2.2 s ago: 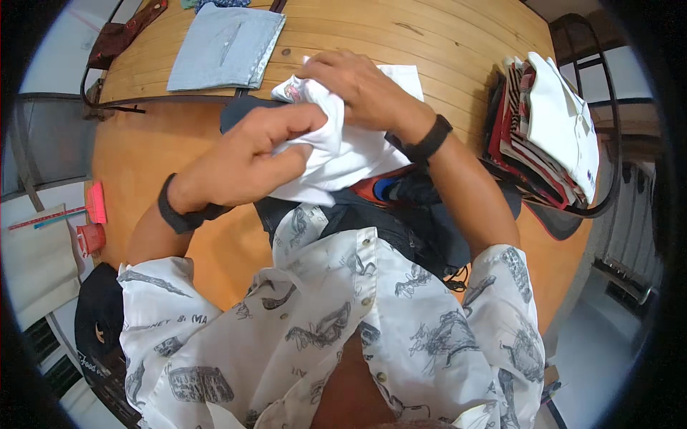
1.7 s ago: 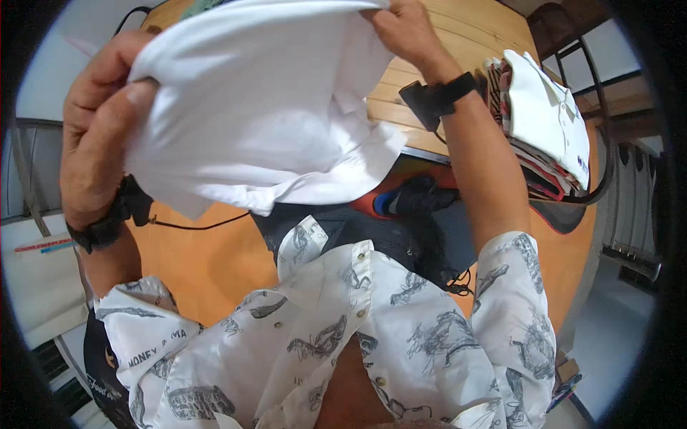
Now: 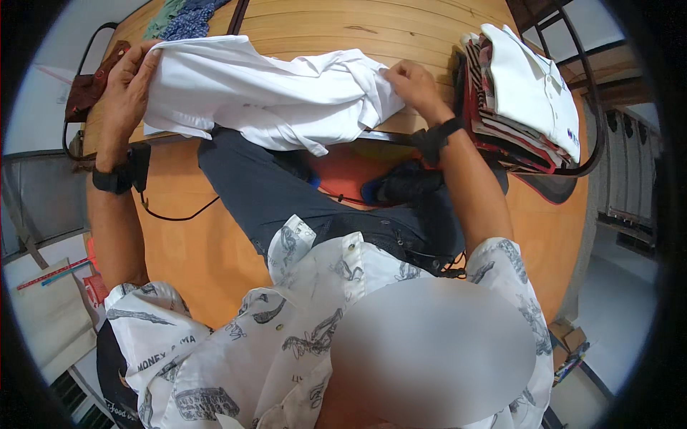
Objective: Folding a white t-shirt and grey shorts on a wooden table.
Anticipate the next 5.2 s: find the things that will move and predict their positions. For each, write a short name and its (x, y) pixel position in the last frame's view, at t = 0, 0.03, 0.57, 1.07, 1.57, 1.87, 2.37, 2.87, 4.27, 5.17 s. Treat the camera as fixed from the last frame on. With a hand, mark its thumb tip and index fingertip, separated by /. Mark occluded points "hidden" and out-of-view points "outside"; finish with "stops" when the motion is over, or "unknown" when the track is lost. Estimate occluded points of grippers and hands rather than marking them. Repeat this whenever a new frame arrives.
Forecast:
white t-shirt: (274, 94) (273, 94) (278, 71) (284, 47) (338, 44) (297, 8) outside (340, 51) (345, 35) (337, 50)
left hand: (156, 52)/(165, 45) (157, 53)/(165, 45) (118, 66)/(121, 59) unknown
right hand: (381, 72)/(390, 78) (378, 75)/(388, 80) (464, 27)/(463, 32) unknown

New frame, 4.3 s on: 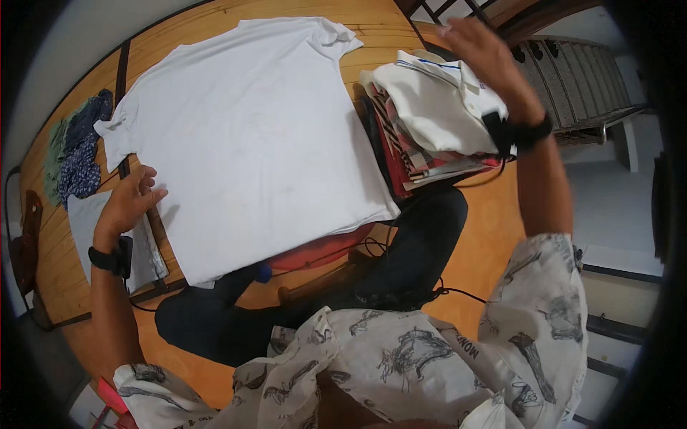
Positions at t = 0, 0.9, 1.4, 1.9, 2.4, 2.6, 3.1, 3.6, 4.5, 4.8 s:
white t-shirt: (258, 145) (252, 160) (252, 147) (249, 142) (250, 139) (256, 149) (268, 156) (264, 156) (268, 162) (260, 163)
left hand: (162, 192)/(152, 177) (220, 254)/(205, 229) (193, 211)/(182, 210) (172, 225)/(162, 225) (234, 188)/(223, 150) (238, 185)/(228, 137) (223, 188)/(206, 122) (220, 188)/(204, 119) (217, 164)/(192, 121) (110, 149)/(97, 146)
right hand: (442, 45)/(445, 24) (450, 135)/(479, 112) (344, 180)/(345, 145) (322, 195)/(333, 173) (339, 48)/(351, 40) (365, 46)/(374, 39) (408, 16)/(416, 10) (388, 50)/(404, 50) (369, 32)/(399, 30) (383, 27)/(412, 25)

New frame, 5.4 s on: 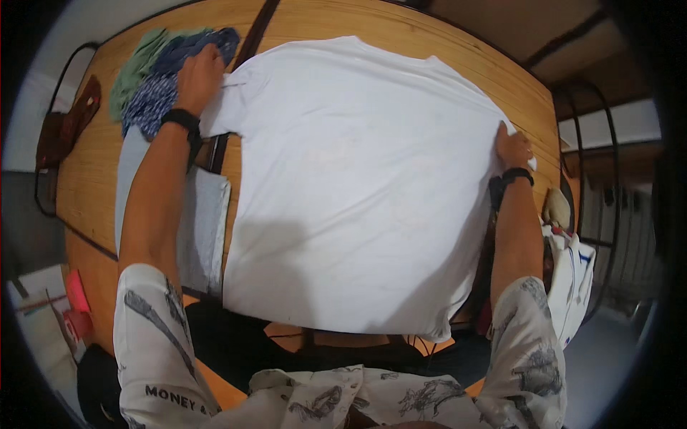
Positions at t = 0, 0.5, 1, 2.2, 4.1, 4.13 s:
white t-shirt: (360, 180) (378, 183) (371, 178) (368, 165) (378, 153) (376, 156)
left hand: (222, 61)/(219, 58) (251, 71)/(253, 62) (236, 63)/(226, 46) (280, 183)/(301, 129) (372, 292)/(404, 267) (371, 293)/(403, 269)
right hand: (502, 125)/(523, 137) (524, 139)/(541, 154) (510, 133)/(530, 145) (427, 150)/(447, 145) (522, 131)/(527, 131) (521, 135)/(526, 135)

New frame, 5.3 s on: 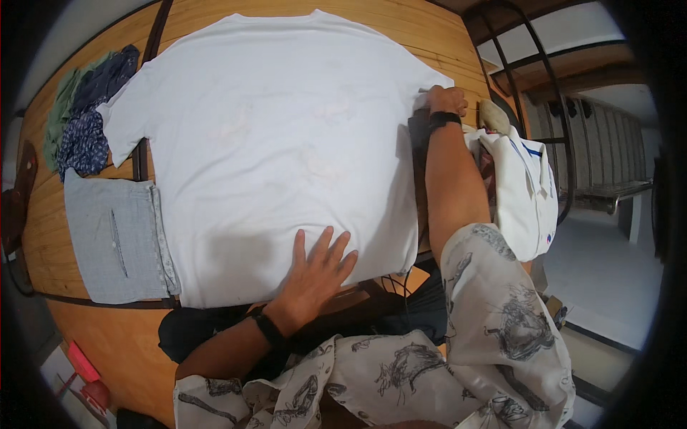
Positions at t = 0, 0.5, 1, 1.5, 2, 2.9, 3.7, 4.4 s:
white t-shirt: (283, 148) (280, 151) (288, 148) (273, 154) (286, 143) (259, 121) (251, 134) (262, 142)
left hand: (334, 283)/(352, 252) (326, 280)/(350, 248) (343, 288)/(368, 258) (340, 283)/(356, 243) (268, 218)/(241, 176) (337, 281)/(338, 244) (332, 237)/(322, 216) (356, 272)/(353, 266)
right hand: (436, 89)/(451, 93) (438, 99)/(446, 94) (408, 65)/(434, 66) (371, 53)/(399, 43) (365, 207)/(372, 175) (365, 206)/(372, 208) (319, 213)/(332, 221) (397, 36)/(413, 40)

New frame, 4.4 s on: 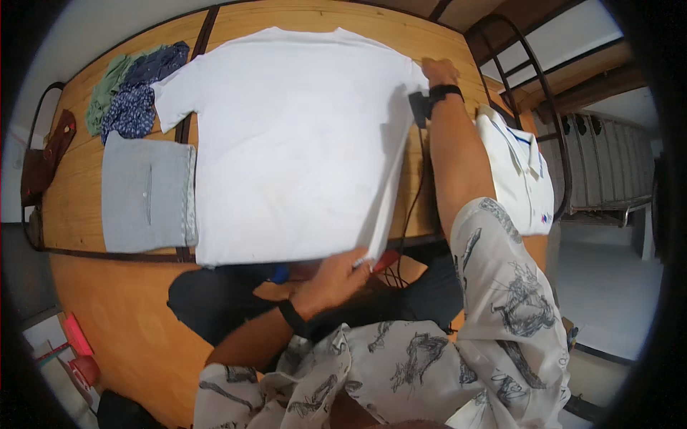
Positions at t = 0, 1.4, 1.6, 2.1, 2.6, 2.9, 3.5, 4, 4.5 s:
white t-shirt: (298, 139) (298, 159) (289, 157) (298, 166) (280, 166) (286, 154) (280, 168) (283, 179) (296, 179)
left hand: (369, 264)/(367, 261) (364, 301)/(359, 292) (358, 296)/(356, 289) (355, 301)/(351, 295) (333, 264)/(330, 262) (323, 267)/(320, 269) (366, 283)/(375, 254) (385, 318)/(386, 287) (403, 318)/(406, 281)
right hand: (422, 64)/(436, 69) (369, 17)/(376, 22) (330, 29)/(338, 32) (392, 95)/(397, 96) (366, 148)/(382, 142) (369, 223)/(384, 216) (385, 68)/(386, 70) (383, 62)/(385, 59) (392, 50)/(399, 44)

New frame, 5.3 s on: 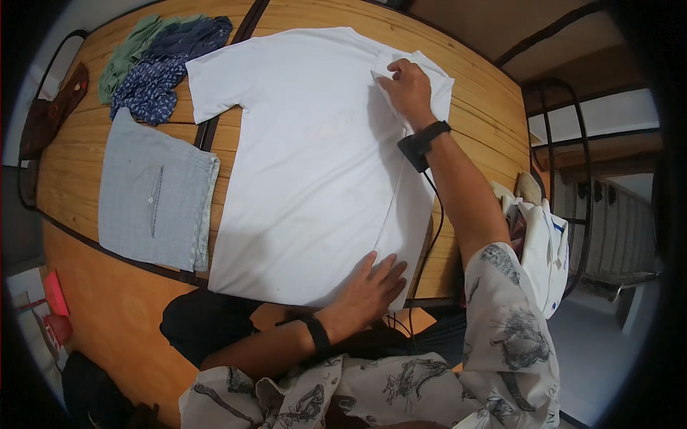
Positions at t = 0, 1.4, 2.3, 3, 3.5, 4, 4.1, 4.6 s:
white t-shirt: (327, 163) (328, 161) (329, 162) (329, 162) (340, 169) (347, 167) (341, 159) (344, 134)
left hand: (384, 316)/(402, 279) (385, 318)/(404, 282) (386, 319)/(405, 283) (386, 310)/(405, 278) (403, 319)/(418, 283) (379, 289)/(397, 258) (376, 286)/(393, 256) (273, 166)/(261, 147)
right hand: (382, 81)/(393, 70) (372, 69)/(383, 69) (378, 66)/(385, 69) (431, 80)/(437, 80) (439, 79)/(449, 79) (424, 96)/(439, 86) (408, 115)/(429, 98) (375, 199)/(385, 181)

